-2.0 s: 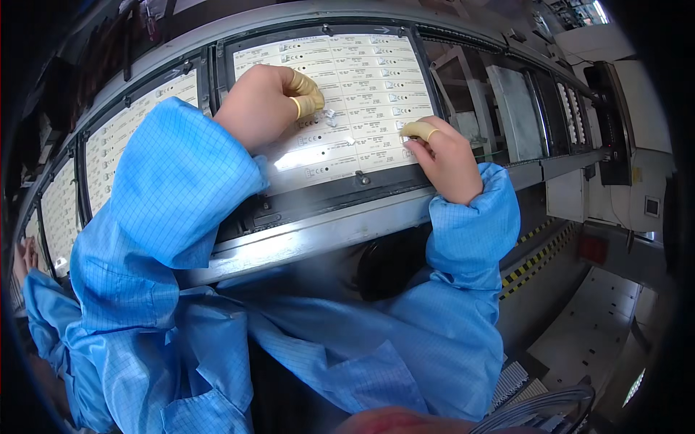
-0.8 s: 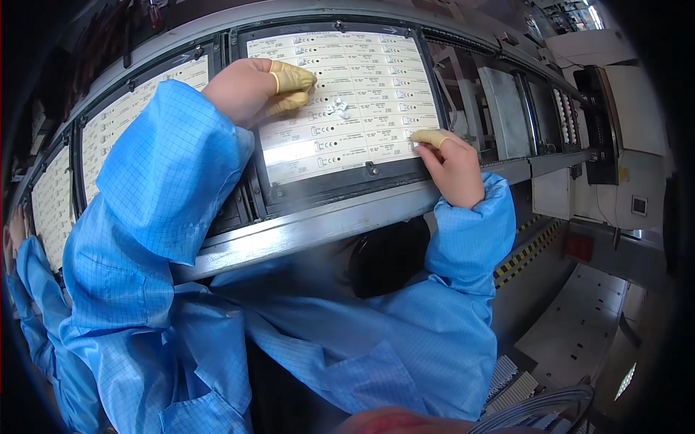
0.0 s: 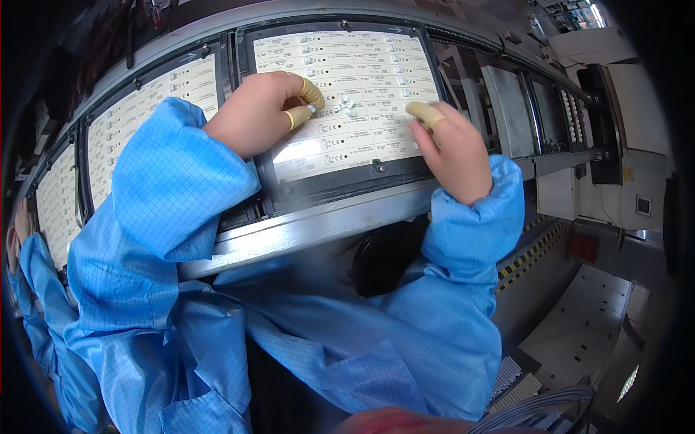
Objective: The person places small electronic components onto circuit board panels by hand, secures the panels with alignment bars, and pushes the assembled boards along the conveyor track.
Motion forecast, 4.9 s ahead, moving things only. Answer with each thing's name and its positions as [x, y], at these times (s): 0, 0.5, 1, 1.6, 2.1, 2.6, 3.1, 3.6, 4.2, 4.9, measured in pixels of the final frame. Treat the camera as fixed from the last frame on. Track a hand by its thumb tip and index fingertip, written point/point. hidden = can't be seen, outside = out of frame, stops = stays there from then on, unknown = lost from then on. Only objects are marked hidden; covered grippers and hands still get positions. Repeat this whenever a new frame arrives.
small white connector: hidden [344, 101] [372, 98] [336, 127] hidden hidden hidden hidden hidden hidden
small white connector: hidden hidden hidden hidden hidden hidden hidden [349, 135] [330, 138] hidden
small white connector: hidden hidden hidden hidden hidden hidden hidden [345, 97] [299, 116] hidden
left hand: [307, 112]/[317, 101] [303, 111]/[308, 100] [311, 103]/[322, 91] [308, 109]/[315, 100] [306, 113]/[312, 101] [317, 115]/[321, 105] [320, 114]/[326, 104] [338, 99]/[342, 88] [292, 122]/[298, 102] [288, 140]/[292, 124]
right hand: [416, 126]/[414, 112] [350, 103]/[345, 93] [372, 104]/[369, 94] [344, 130]/[339, 119] [335, 136]/[331, 126] [377, 129]/[379, 109] [359, 115]/[360, 104] [352, 143]/[351, 131] [333, 143]/[333, 132] [323, 146]/[319, 134]

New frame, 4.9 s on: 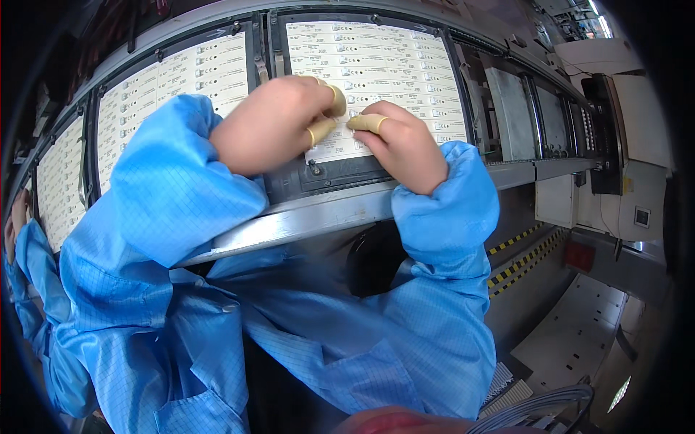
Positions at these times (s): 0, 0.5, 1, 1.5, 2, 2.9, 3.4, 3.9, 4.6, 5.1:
red and black alignment bar: hidden hidden hidden hidden hidden hidden hidden hidden [89, 23] [315, 55]
small white connector: hidden [409, 103] [397, 95] [405, 88] [415, 84] [573, 85] hidden hidden hidden hidden
left hand: [329, 126]/[333, 111] [345, 149]/[351, 143] [355, 155]/[362, 147] [370, 147]/[368, 140] [359, 158]/[367, 150] [70, 263]/[64, 254] [90, 257]/[78, 249] [89, 266]/[78, 257] [67, 268]/[58, 252] [318, 9]/[316, 43]
right hand: [358, 137]/[355, 124] [416, 108]/[409, 98] [404, 101]/[401, 90] [406, 95]/[407, 86] [417, 90]/[419, 80] [553, 79]/[574, 57] unknown

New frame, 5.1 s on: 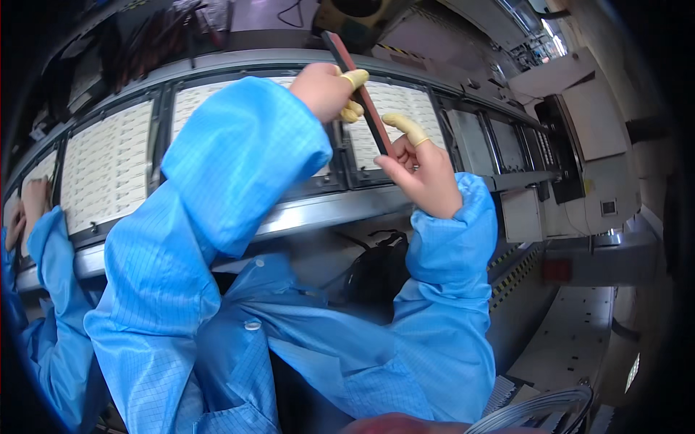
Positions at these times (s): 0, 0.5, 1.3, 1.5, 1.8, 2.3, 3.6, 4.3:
red and black alignment bar: [361, 98] [426, 113] [414, 124] [416, 125] [416, 122] [424, 116] stops
red and black alignment bar: hidden hidden hidden hidden hidden hidden [344, 122] [382, 102]
metal spring clip: hidden hidden [435, 108] [434, 109] [427, 120] [440, 138] [439, 130] [439, 130]
left hand: [367, 73]/[360, 91] [390, 107]/[402, 97] [382, 110]/[406, 99] [385, 115]/[411, 102] [385, 111]/[413, 98] [330, 46]/[344, 40] [316, 103]/[299, 112] [336, 102]/[336, 98]
right hand: [383, 161]/[387, 119] [426, 141]/[432, 121] [435, 113]/[442, 107] [433, 110]/[441, 111] [422, 118]/[423, 115] [448, 155]/[453, 138] [362, 184]/[368, 158] [381, 138]/[386, 137]

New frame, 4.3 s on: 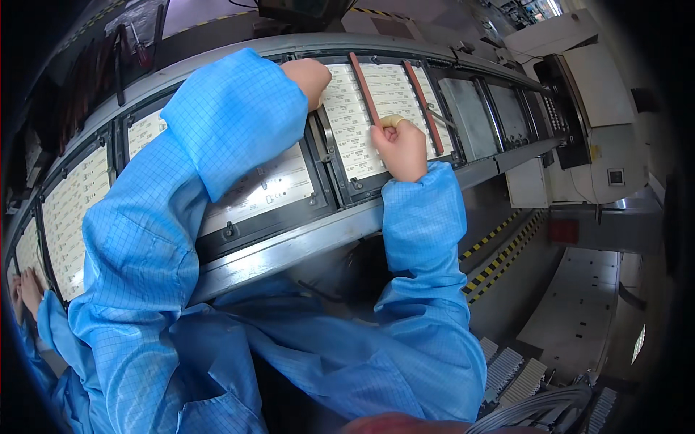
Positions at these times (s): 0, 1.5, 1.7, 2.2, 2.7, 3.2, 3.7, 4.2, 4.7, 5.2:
red and black alignment bar: [367, 100] [302, 109] stops
red and black alignment bar: hidden hidden hidden [109, 86] [208, 116] [256, 128] [264, 136] stops
metal spring clip: [325, 125] [352, 132] stops
metal spring clip: hidden hidden hidden hidden hidden [319, 127] [325, 128] [331, 128] [278, 119] [271, 122]
left hand: [313, 96]/[312, 90] [114, 79]/[110, 75] [104, 88]/[102, 81] [83, 103]/[83, 97] [162, 111]/[164, 87] [213, 130]/[237, 101] [224, 141]/[261, 110] [227, 133]/[269, 106] [229, 135]/[269, 108] [128, 92]/[131, 79]
right hand: [372, 131]/[378, 128] [397, 134]/[405, 117] [371, 124]/[378, 101] [221, 106]/[208, 57] [287, 131]/[276, 106] [272, 158]/[270, 120] [296, 149]/[300, 123] [352, 152]/[350, 143] [270, 129]/[278, 126] [291, 118]/[295, 106]

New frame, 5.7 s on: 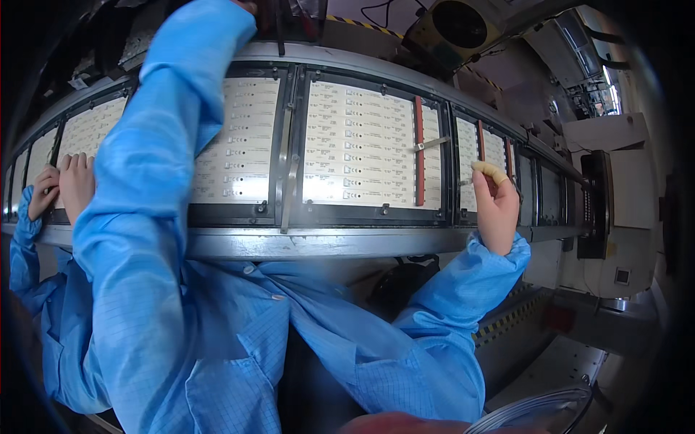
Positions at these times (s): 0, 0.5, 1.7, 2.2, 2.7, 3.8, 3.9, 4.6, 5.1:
red and black alignment bar: hidden [324, 102] [350, 141] [351, 141] [353, 101] [349, 187] [357, 194] hidden hidden
metal spring clip: [290, 190] [290, 190] [301, 178] [304, 168] hidden hidden hidden hidden hidden
left hand: [250, 13]/[244, 13] [289, 89]/[275, 107] [289, 230]/[292, 226] [328, 230]/[320, 220] [373, 146]/[361, 151] [359, 117]/[347, 113] [360, 130]/[350, 120] [175, 184]/[171, 163] [200, 136]/[207, 111]
right hand: [473, 172]/[473, 161] [396, 129]/[404, 98] [356, 161]/[364, 130] [351, 158]/[382, 125] [347, 157]/[364, 140] [348, 151]/[357, 138] [354, 152]/[364, 140] [280, 34]/[294, 16] [284, 71]/[290, 40]

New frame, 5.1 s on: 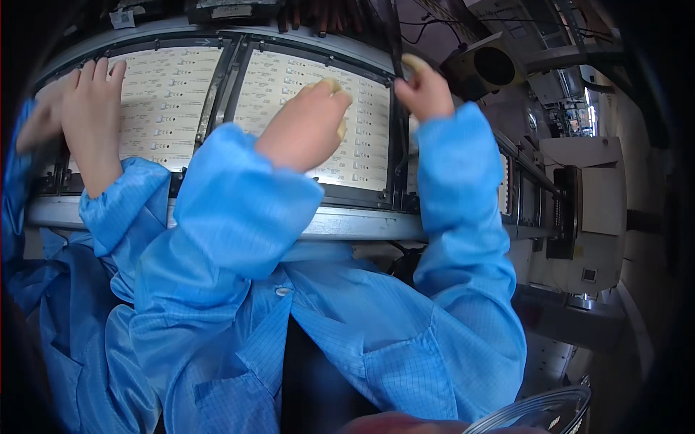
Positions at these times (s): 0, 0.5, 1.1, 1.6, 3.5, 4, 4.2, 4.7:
black alignment bar: [396, 54] [364, 129] [364, 131] [365, 128] [357, 112] stops
red and black alignment bar: hidden hidden hidden hidden [329, 109] [305, 79] [297, 113] [296, 113]
metal spring clip: hidden [403, 136] [403, 136] [402, 136] [380, 141] stops
left hand: [336, 118]/[345, 97] [330, 112]/[360, 84] [349, 135]/[363, 106] [361, 154]/[362, 105] [338, 110]/[336, 123] [299, 79]/[305, 78] [265, 67]/[256, 61] [255, 63]/[245, 57]
right hand: [395, 83]/[402, 59] [354, 151]/[366, 129] [376, 138]/[383, 133] [400, 104]/[404, 116] [334, 158]/[343, 124] [295, 113]/[319, 68] [287, 142]/[309, 98] [286, 139]/[307, 103]

